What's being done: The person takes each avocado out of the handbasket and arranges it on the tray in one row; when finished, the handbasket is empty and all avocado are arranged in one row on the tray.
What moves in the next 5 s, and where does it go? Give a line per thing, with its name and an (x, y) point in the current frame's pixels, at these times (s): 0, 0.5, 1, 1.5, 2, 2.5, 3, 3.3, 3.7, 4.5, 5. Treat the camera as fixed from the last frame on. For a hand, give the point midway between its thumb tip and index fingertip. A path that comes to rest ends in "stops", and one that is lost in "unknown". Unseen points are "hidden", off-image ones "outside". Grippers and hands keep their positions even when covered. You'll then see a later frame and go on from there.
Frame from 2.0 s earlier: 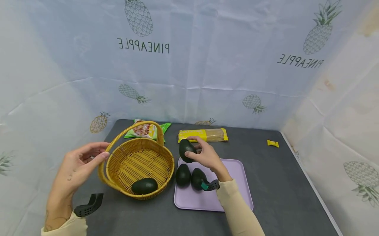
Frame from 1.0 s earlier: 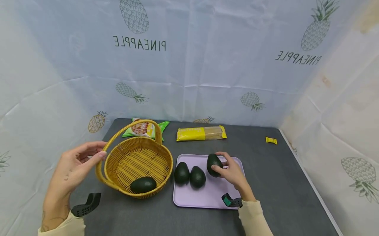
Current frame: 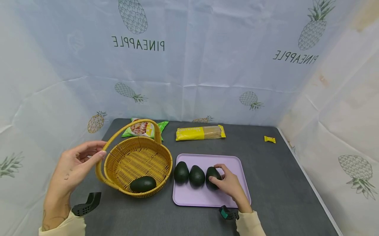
right hand: (212, 175) (212, 175) (212, 175) (214, 171) (207, 164) (177, 161) (152, 166) (146, 168) (139, 178) (135, 188) (137, 186)

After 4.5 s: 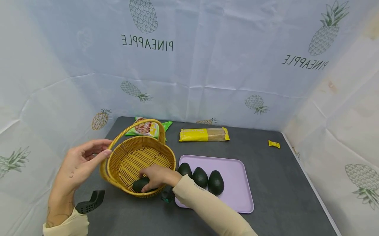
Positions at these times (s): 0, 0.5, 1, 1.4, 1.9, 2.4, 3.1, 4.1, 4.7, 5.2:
dark green avocado: (145, 185) (146, 183) (149, 177) (153, 170) (161, 164) (177, 158) (202, 153) (238, 174) (235, 184) (234, 184)
right hand: (138, 188) (140, 186) (142, 178) (147, 169) (156, 162) (173, 155) (199, 150) (238, 170) (233, 178) (232, 179)

